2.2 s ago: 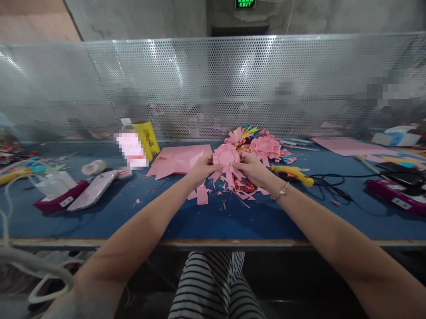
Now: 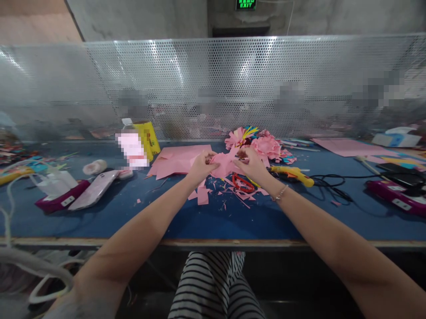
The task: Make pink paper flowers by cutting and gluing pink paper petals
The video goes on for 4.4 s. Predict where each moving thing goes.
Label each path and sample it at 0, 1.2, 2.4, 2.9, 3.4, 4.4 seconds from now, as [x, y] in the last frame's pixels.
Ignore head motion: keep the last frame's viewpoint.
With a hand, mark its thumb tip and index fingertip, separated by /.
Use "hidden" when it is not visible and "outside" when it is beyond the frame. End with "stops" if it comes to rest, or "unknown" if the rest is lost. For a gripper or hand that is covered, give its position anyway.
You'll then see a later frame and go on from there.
pink paper flower with ribbon tails: [225, 163] [225, 164] [225, 164] [224, 161] [220, 160] [217, 156]
left hand: [220, 166]/[218, 157] [223, 167]/[221, 160] [222, 161]/[218, 167] [218, 158]/[213, 157] [219, 156]/[222, 156] [218, 158]/[214, 151]
right hand: [233, 161]/[237, 155] [229, 167]/[233, 167] [233, 163]/[236, 166] [230, 169]/[227, 166] [229, 172]/[223, 171] [231, 167]/[230, 158]

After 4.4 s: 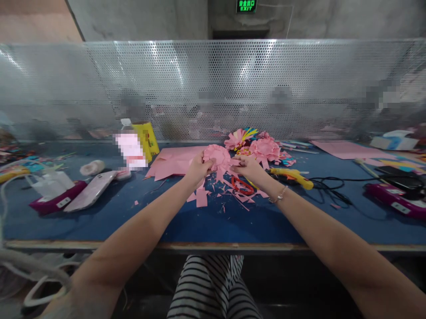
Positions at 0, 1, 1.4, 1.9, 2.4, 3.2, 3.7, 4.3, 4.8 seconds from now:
pink paper flower with ribbon tails: [217, 158] [216, 156] [217, 158] [219, 161] [224, 160] [228, 155] stops
left hand: [217, 160]/[214, 153] [216, 157]/[211, 156] [218, 159]/[213, 157] [222, 162]/[218, 158] [224, 164]/[222, 158] [223, 170]/[217, 169] [222, 170]/[220, 167] [223, 169]/[223, 168] [221, 169]/[217, 172]
right hand: [231, 169]/[230, 160] [231, 168]/[233, 158] [231, 165]/[232, 160] [228, 170]/[234, 172] [229, 169]/[234, 171] [231, 163]/[230, 162] [229, 166]/[228, 164] [228, 167]/[228, 165] [228, 167]/[231, 167]

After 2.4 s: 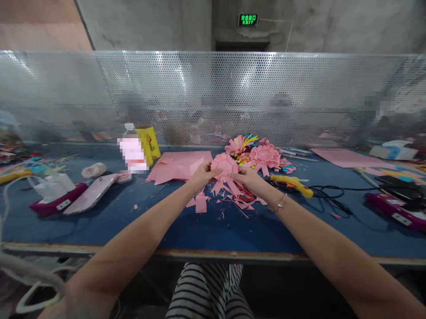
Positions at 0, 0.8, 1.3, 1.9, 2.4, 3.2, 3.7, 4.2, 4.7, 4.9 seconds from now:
left hand: [224, 170]/[222, 164] [223, 176]/[217, 174] [222, 176]/[220, 173] [223, 175]/[223, 174] [221, 175]/[217, 178] [219, 176]/[218, 177] [218, 178]/[219, 179] [220, 178]/[218, 179] [221, 178]/[220, 178] [223, 177]/[219, 178]
right hand: [229, 175]/[234, 177] [231, 169]/[230, 169] [229, 172]/[228, 170] [228, 173]/[229, 172] [228, 173]/[231, 173] [227, 176]/[225, 176] [227, 176]/[226, 179] unknown

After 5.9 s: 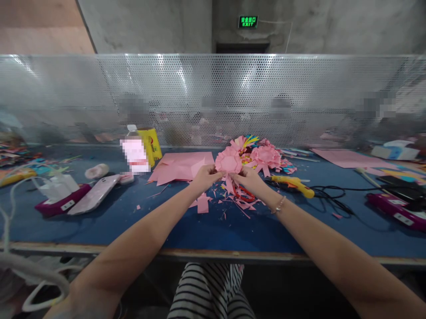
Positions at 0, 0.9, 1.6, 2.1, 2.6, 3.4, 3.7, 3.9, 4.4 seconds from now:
pink paper flower with ribbon tails: [228, 163] [232, 160] [231, 162] [236, 167] [227, 163] [222, 160] stops
left hand: [226, 173]/[222, 175] [224, 170]/[224, 175] [226, 176]/[225, 177] [227, 182]/[228, 175] [226, 173]/[224, 171] [223, 170]/[220, 168] [224, 170]/[221, 167] [224, 169]/[221, 166] [222, 167]/[217, 167]
right hand: [230, 174]/[231, 176] [233, 171]/[230, 169] [230, 176]/[230, 174] [233, 177]/[228, 175] [231, 177]/[228, 173] [230, 181]/[233, 176] [228, 182]/[233, 176] [228, 183]/[235, 177] [227, 186]/[232, 181]

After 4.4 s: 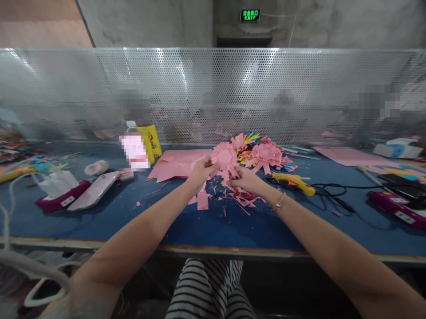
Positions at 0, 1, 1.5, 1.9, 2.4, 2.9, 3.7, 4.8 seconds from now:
pink paper flower with ribbon tails: [224, 157] [221, 153] [225, 158] [230, 162] [227, 158] [225, 166] [219, 183] [220, 185]
left hand: [223, 164]/[217, 164] [221, 162]/[218, 160] [224, 166]/[220, 164] [227, 170]/[224, 168] [224, 171]/[219, 170] [204, 175]/[205, 173] [204, 184]/[204, 182] [207, 168]/[206, 168]
right hand: [228, 183]/[232, 178] [228, 182]/[232, 177] [227, 182]/[234, 179] [227, 178]/[228, 176] [232, 167]/[233, 168] [233, 169]/[234, 172] [227, 187]/[235, 191] [243, 175]/[246, 179]

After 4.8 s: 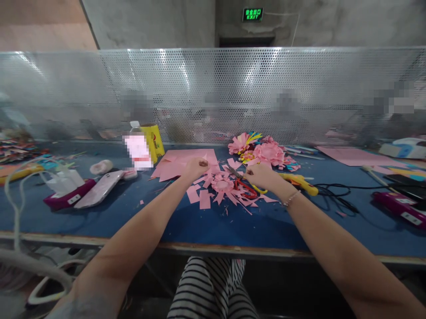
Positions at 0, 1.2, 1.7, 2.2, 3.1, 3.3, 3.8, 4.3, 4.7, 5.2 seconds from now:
yellow hot glue gun: [299, 182] [296, 182] [290, 174] [284, 167] [250, 153] [249, 153] [249, 154] [249, 155] [248, 157] [251, 171]
left hand: [209, 168]/[209, 168] [213, 168]/[211, 168] [215, 167]/[213, 168] [215, 166]/[212, 168] [219, 171]/[221, 173] [220, 171]/[221, 173] [220, 172]/[222, 173] [220, 172]/[222, 172] [222, 169]/[220, 171] [226, 168]/[222, 169]
right hand: [245, 175]/[248, 179] [302, 177]/[316, 182] unknown

